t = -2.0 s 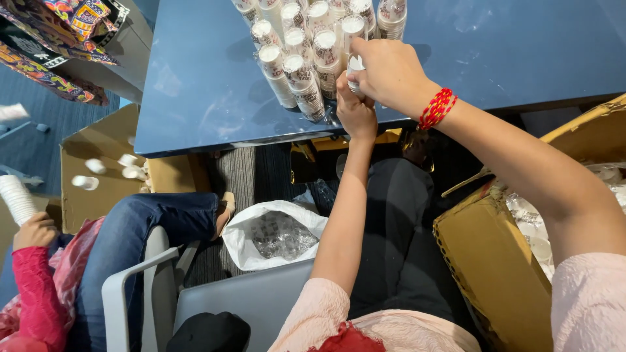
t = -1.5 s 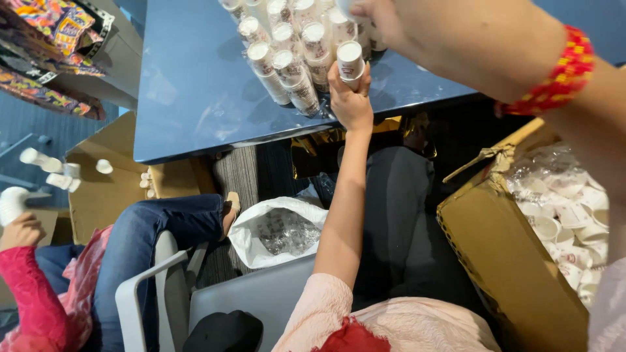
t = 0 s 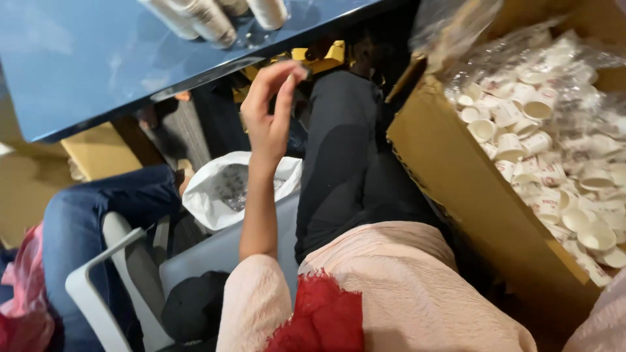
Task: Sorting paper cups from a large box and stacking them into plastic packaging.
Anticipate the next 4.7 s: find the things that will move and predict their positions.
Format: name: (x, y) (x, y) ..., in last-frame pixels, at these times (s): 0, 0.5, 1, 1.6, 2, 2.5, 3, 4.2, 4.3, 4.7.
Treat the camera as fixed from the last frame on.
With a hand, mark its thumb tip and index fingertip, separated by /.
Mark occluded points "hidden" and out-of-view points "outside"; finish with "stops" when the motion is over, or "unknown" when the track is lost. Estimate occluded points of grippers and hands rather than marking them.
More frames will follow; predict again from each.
stack of white printed paper cups: (268, 12) (268, 12) (268, 12) (268, 12) (239, 16) (316, 144) (328, 165) (366, 173) (362, 183) (333, 174)
clear plastic sleeve: hidden (203, 94) outside outside outside (314, 147) (320, 171) (359, 164) (356, 176) (331, 171)
left hand: (287, 80)/(289, 67) (189, 19)/outside outside (226, 15)/(228, 9) (247, 51)/(248, 50) (313, 138)/(319, 130) (319, 146)/(322, 144) (382, 190)/(354, 157) (382, 193)/(357, 164) (348, 152)/(319, 157)

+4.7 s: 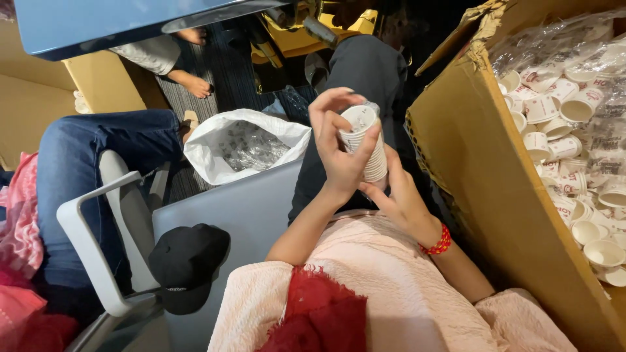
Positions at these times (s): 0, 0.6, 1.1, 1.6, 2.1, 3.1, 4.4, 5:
stack of white printed paper cups: (366, 144) (391, 134) (330, 36) outside outside stops
clear plastic sleeve: (366, 140) (389, 134) (331, 39) outside outside stops
left hand: (379, 125)/(348, 126) (375, 138)/(373, 100) outside outside outside (402, 107)/(402, 101) (408, 119)/(412, 108) (477, 172)/(493, 142)
right hand: (361, 184)/(379, 137) (393, 158)/(410, 130) (386, 150)/(402, 114) (385, 147)/(397, 116) (384, 146)/(392, 118) unknown

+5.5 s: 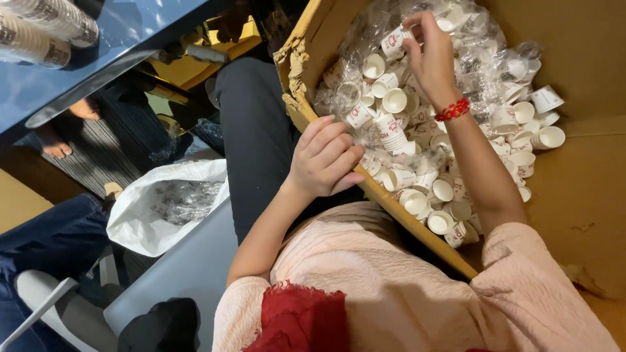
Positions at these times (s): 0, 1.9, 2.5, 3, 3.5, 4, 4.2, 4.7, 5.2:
stack of white printed paper cups: (396, 41) (434, 85) (387, 108) (374, 125) (373, 127) (386, 122) (393, 111) (397, 102) (388, 98)
left hand: (370, 175)/(360, 147) (400, 97)/(419, 46) (398, 136)/(410, 45) (385, 146)/(373, 89) (376, 148)/(380, 98) (387, 143)/(393, 84) (390, 137)/(396, 75) (395, 127)/(402, 67) (397, 120)/(390, 51)
right hand: (407, 39)/(406, 27) (448, 79)/(453, 73) (370, 111)/(383, 67) (370, 66)/(367, 46) (393, 60)/(362, 77) (401, 140)/(405, 88) (406, 134)/(406, 78) (406, 125)/(407, 65) (435, 37)/(420, 25)

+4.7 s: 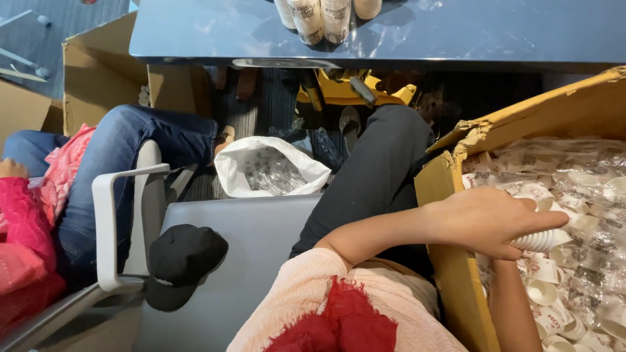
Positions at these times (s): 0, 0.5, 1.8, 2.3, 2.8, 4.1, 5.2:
stack of white printed paper cups: (538, 238) (539, 229) (524, 230) (529, 251) (533, 217) (558, 211) (365, 23)
white printed paper cup: hidden (600, 216) (561, 211) (574, 237) hidden hidden hidden
left hand: (517, 254)/(568, 216) (528, 250)/(578, 198) (499, 245)/(576, 199) (493, 255)/(592, 247) (502, 238)/(575, 189) (519, 238)/(565, 176) (383, 17)/(358, 3)
right hand: (521, 259)/(558, 217) (623, 217)/(611, 198) (558, 208)/(562, 203) (587, 244)/(563, 224) (494, 200)/(506, 189) (620, 240)/(588, 219) (458, 244)/(434, 215)

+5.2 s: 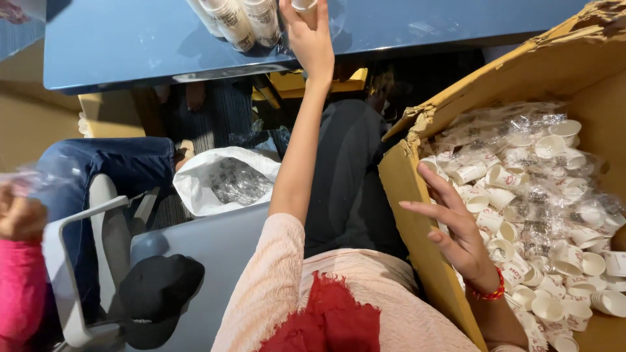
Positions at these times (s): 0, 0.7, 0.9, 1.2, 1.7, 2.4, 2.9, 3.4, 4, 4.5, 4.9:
stack of white printed paper cups: (304, 12) (311, 25) (311, 25) (311, 25) (311, 25) (311, 25) (311, 25) (311, 21) (310, 17) (311, 16) (311, 10)
short stack of paper cups marked HOT: hidden hidden (481, 172) (485, 171) (444, 215) (472, 188) (459, 192) (310, 6) outside hidden hidden
left hand: (321, 3)/outside (440, 250)/(432, 215) (442, 239)/(431, 211) (442, 231)/(449, 207) (457, 225)/(467, 232) (445, 199)/(441, 191) (432, 198)/(435, 197) (292, 15)/outside outside outside outside
right hand: (432, 232)/(406, 204) (491, 173)/(498, 162) (477, 178)/(489, 161) (464, 183)/(487, 165) (461, 253)/(457, 199) (474, 210)/(496, 182) (447, 214)/(479, 185) (527, 184)/(588, 162) (528, 183)/(572, 163) (520, 178)/(559, 152) (512, 172)/(546, 149)

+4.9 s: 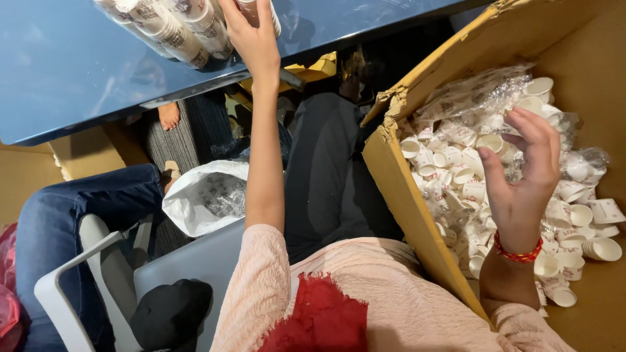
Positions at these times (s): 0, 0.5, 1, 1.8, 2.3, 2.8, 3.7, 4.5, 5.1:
stack of white printed paper cups: (260, 16) (266, 28) (318, 163) (317, 166) (318, 155) (337, 154) (324, 149) (311, 150) (310, 150)
clear plastic sleeve: hidden hidden hidden (462, 76) hidden hidden (318, 144) (327, 163) (324, 161)
left hand: outside (260, 7)/outside (330, 169)/(320, 147) (335, 169)/(316, 151) (331, 162)/(318, 142) (342, 164)/(327, 142) (331, 162)/(281, 137) (323, 159)/(309, 152) (320, 158)/(300, 150)
right hand: (482, 144)/(510, 115) (490, 134)/(514, 110) (526, 115)/(532, 99) (474, 88)/(477, 89) unknown

